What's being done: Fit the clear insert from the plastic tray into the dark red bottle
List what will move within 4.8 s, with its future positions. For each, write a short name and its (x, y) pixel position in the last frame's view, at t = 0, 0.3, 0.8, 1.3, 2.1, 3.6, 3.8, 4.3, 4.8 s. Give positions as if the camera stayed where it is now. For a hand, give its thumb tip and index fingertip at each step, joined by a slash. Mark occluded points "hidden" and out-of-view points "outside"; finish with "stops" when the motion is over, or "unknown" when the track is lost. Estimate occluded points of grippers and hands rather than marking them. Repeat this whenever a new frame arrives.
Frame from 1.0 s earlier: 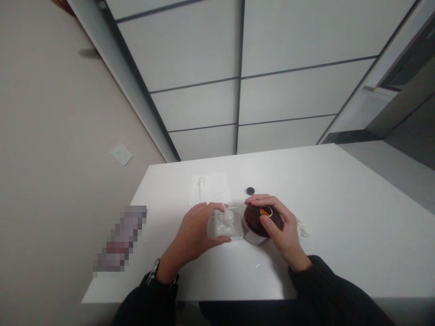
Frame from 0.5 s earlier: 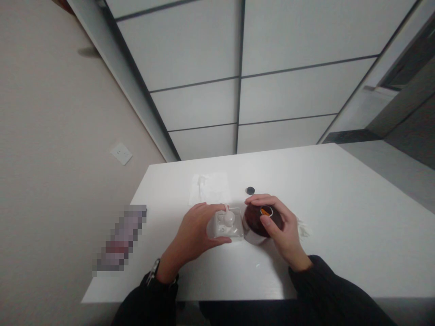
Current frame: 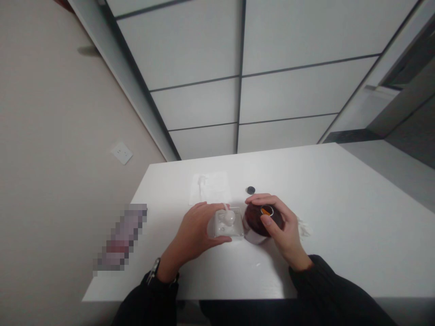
dark red bottle: (261, 222) (262, 222) (262, 223) (263, 224) (262, 223) (257, 267) (251, 265) (245, 260) (245, 254)
clear square bottle: hidden hidden (207, 223) (207, 223) (207, 223) (192, 253) (185, 267) (190, 280) (199, 282)
white pump insert: (230, 216) (230, 216) (223, 203) (222, 202) (217, 180) (215, 183) stops
left hand: (227, 238)/(227, 213) (231, 243)/(227, 208) (228, 211)/(228, 196) (226, 209)/(227, 198) (224, 171)/(219, 169) (199, 258)/(192, 221) (192, 273)/(184, 226) (200, 276)/(196, 216) (204, 270)/(205, 217)
right hand: (258, 214)/(252, 206) (259, 214)/(253, 206) (258, 213)/(253, 206) (257, 213)/(253, 206) (258, 213)/(252, 205) (247, 299)/(251, 236) (241, 291)/(246, 233) (235, 292)/(239, 230) (234, 282)/(236, 225)

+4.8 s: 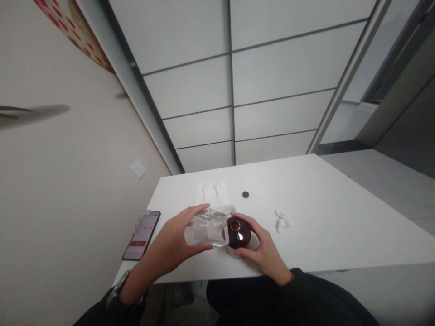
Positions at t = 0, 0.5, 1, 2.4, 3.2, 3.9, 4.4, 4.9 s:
clear square bottle: (208, 229) (211, 227) (212, 227) (214, 225) stops
left hand: (210, 242)/(210, 207) (212, 241)/(215, 204) (210, 240)/(217, 202) (211, 238)/(221, 202) stops

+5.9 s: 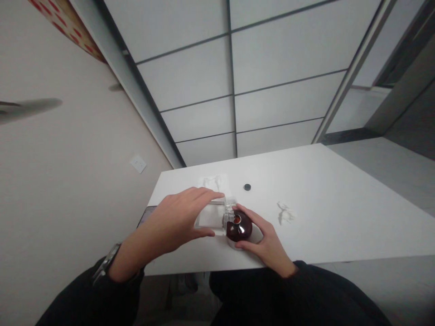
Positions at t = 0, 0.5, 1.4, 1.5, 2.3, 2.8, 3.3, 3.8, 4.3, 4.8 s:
clear square bottle: (214, 217) (214, 218) (215, 219) (215, 219) (217, 218) (219, 219) (221, 219) (224, 219) (227, 219) (230, 219)
left hand: (211, 233)/(220, 199) (212, 231)/(223, 198) (209, 230)/(224, 198) (209, 230)/(224, 198) (210, 230)/(226, 198) (209, 229)/(226, 200) (209, 230)/(226, 199) (211, 230)/(230, 197) (213, 229)/(232, 199) (217, 226)/(234, 200)

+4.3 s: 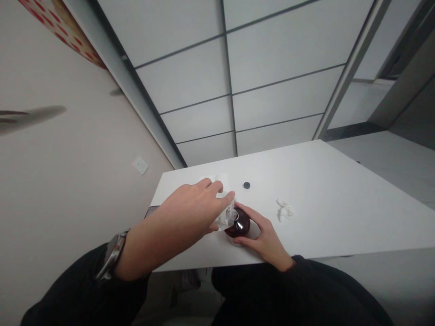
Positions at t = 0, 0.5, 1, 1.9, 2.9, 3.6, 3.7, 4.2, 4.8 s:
clear square bottle: (224, 216) (227, 216) (230, 216) (237, 219) hidden (228, 215) (222, 215) (209, 215) (208, 219)
left hand: (211, 225)/(229, 197) (214, 223)/(231, 197) (214, 219)/(229, 200) (216, 214)/(225, 210) (221, 212)/(228, 211) (216, 220)/(233, 199) (215, 226)/(231, 196) (214, 227)/(211, 195) (198, 231)/(197, 208)
right hand: (230, 239)/(234, 203) (231, 239)/(234, 204) (231, 238)/(233, 204) (228, 238)/(232, 205) (227, 239)/(231, 206) (229, 239)/(231, 205) (228, 239)/(231, 205) (232, 238)/(235, 205) (234, 238)/(247, 208)

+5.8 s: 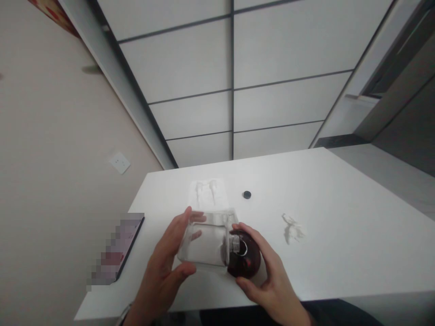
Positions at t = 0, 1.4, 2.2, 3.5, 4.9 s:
dark red bottle: (245, 255) (256, 263) (259, 268) (261, 271) (262, 273)
clear square bottle: (206, 240) (222, 247) (237, 246) (247, 247) (249, 244)
left hand: (190, 264)/(184, 210) (220, 270)/(239, 211) (228, 268)/(253, 210) (245, 268)/(270, 209) (262, 274)/(289, 217)

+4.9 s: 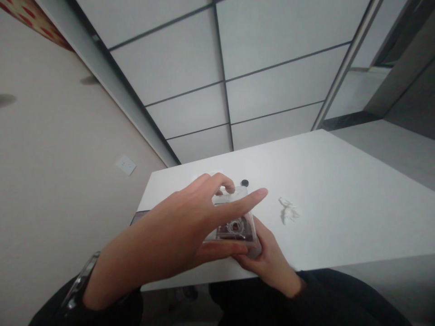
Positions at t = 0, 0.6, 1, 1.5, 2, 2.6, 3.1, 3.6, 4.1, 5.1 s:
dark red bottle: (253, 247) (250, 239) (238, 234) (238, 234) (243, 236) (249, 239) (250, 243) (252, 243) (254, 244) (236, 234)
clear square bottle: (232, 220) (220, 223) (197, 227) (202, 220) (215, 218) (223, 216) (231, 220) (232, 217) (234, 217) (195, 221)
left hand: (244, 243)/(265, 195) (223, 242)/(238, 190) (186, 244)/(181, 200) (198, 243)/(188, 193) (208, 241)/(209, 185) (223, 236)/(233, 180) (236, 238)/(246, 184) (242, 240)/(258, 187) (244, 238)/(260, 188) (195, 234)/(187, 209)

